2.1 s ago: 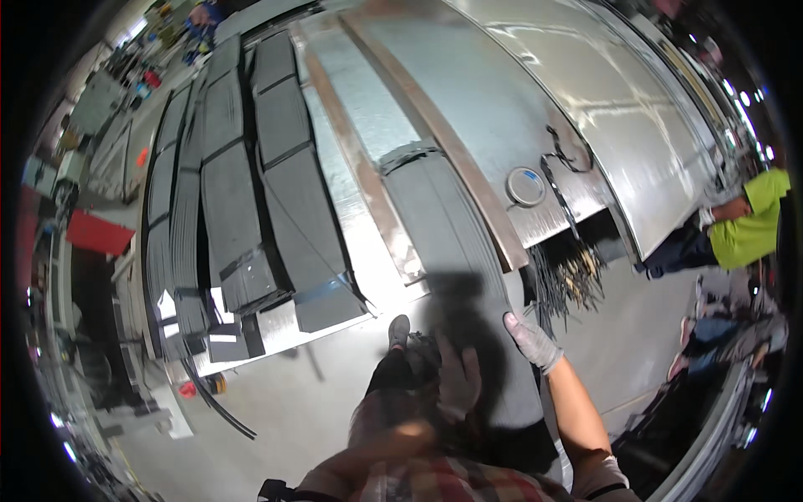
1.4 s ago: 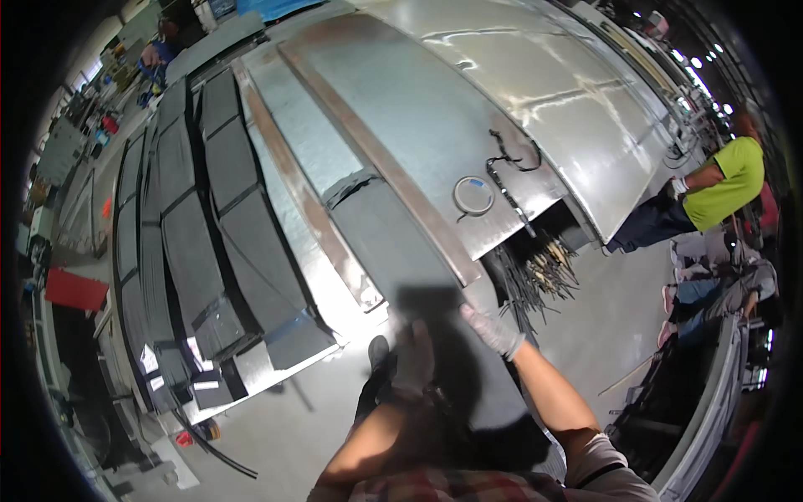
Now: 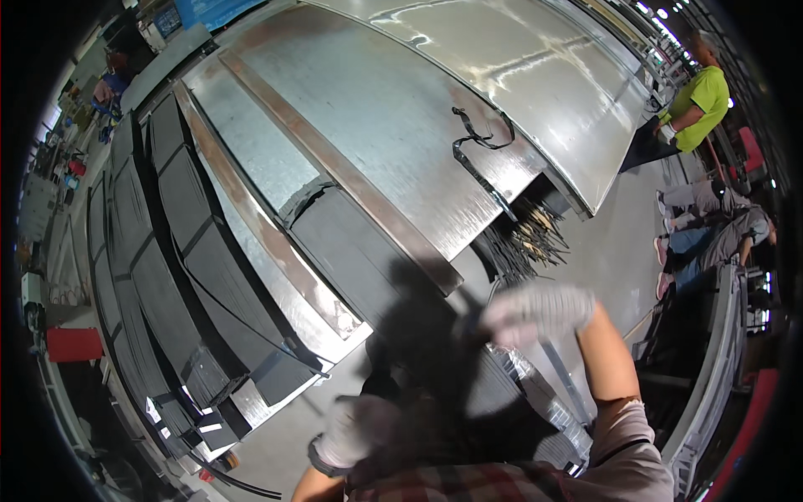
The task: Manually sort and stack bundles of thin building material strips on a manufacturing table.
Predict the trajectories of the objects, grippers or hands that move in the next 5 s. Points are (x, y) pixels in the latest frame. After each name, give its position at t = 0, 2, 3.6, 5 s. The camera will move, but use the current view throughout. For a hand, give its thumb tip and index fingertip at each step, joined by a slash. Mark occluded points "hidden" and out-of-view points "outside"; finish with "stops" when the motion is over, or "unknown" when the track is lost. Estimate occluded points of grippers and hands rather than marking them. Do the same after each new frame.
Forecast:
bundle of dark gray strips: (420, 333) (427, 344) (547, 443) (549, 439)
tape roll: (474, 326) (461, 301) (458, 205) (458, 205)
left hand: (382, 410)/(388, 428) (397, 341)/(402, 357) (486, 366)/(487, 351) (519, 360)/(522, 332)
right hand: (496, 349)/(473, 338) (465, 323)/(464, 322) (493, 393)/(522, 355) (465, 414)/(498, 375)

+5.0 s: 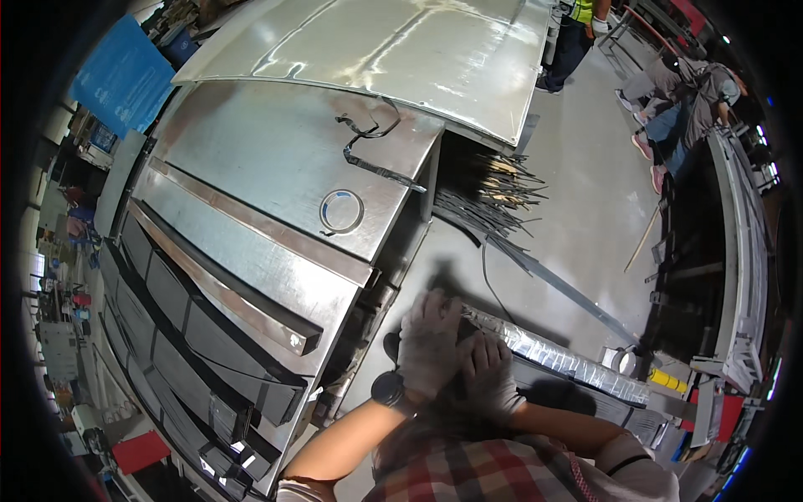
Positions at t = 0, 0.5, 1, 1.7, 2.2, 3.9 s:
bundle of dark gray strips: (533, 395) (534, 393) (510, 398) (508, 397) (523, 392) (498, 392)
left hand: (465, 326)/(457, 298) (432, 340)/(433, 334) (395, 375)/(371, 363) (383, 343)/(389, 331) (417, 286)/(421, 293) (456, 397)/(442, 382)
right hand: (446, 390)/(464, 344) (438, 396)/(446, 352) (431, 405)/(436, 354) (439, 410)/(436, 360) (442, 410)/(444, 361) (323, 83)/(338, 54)

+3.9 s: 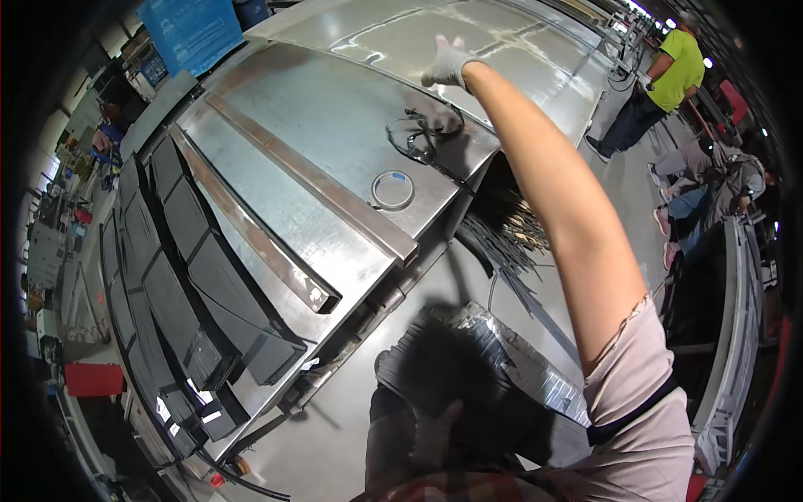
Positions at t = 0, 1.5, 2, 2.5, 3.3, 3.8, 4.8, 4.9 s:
bundle of dark gray strips: (496, 408) hidden outside outside outside outside (410, 494) outside

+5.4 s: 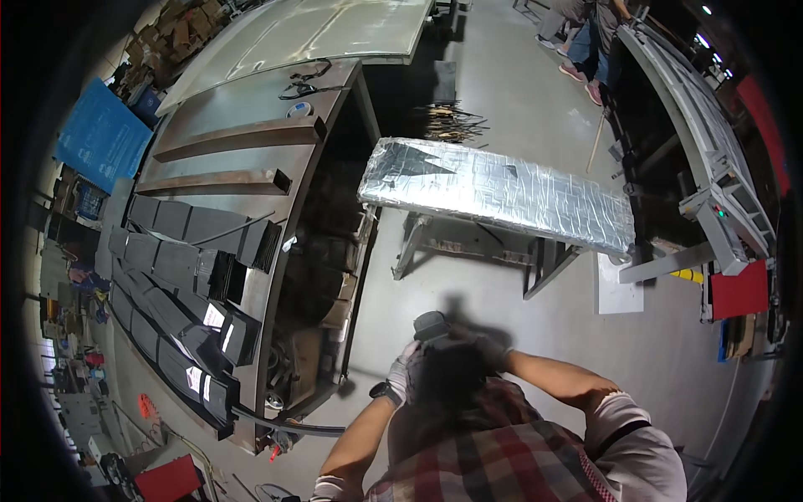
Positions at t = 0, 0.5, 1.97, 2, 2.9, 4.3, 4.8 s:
bundle of dark gray strips: (445, 361) (502, 269) (333, 175) (331, 175) (358, 192) (383, 178) (411, 171)
left hand: (426, 359)/(425, 347) (447, 328)/(436, 293) (335, 196)/(324, 205) (327, 190)/(320, 204) (337, 204)/(329, 211) (358, 206)/(355, 221) (375, 181)/(351, 189)
right hand: (454, 361)/(445, 334) (509, 312)/(502, 293) (340, 148)/(345, 153) (338, 149)/(343, 157) (346, 180)/(346, 170) (341, 160)/(342, 157) (384, 167)/(391, 163)

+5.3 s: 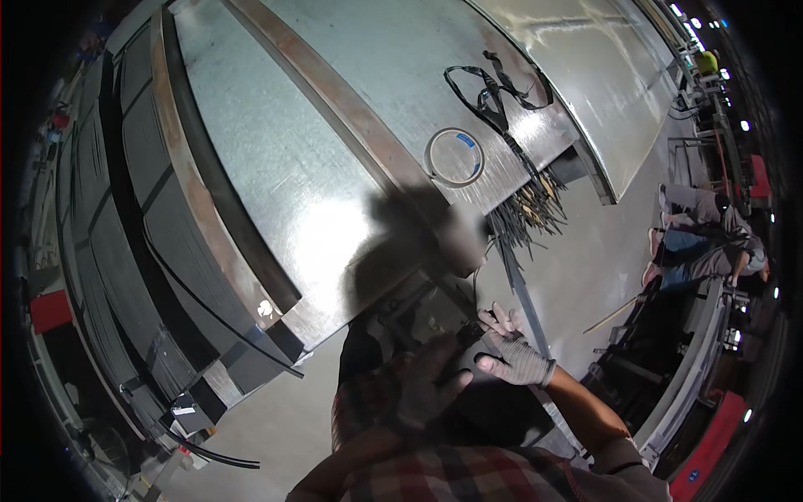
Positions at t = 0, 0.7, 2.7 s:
bundle of dark gray strips: (499, 412) (480, 404) (480, 391)
tape roll: (454, 157) (504, 305) (483, 297)
left hand: (471, 376)/(457, 346) (445, 415)/(394, 376) (454, 331)/(456, 323)
right hand: (479, 366)/(483, 320) (517, 352)/(508, 337) (455, 403)/(503, 337)

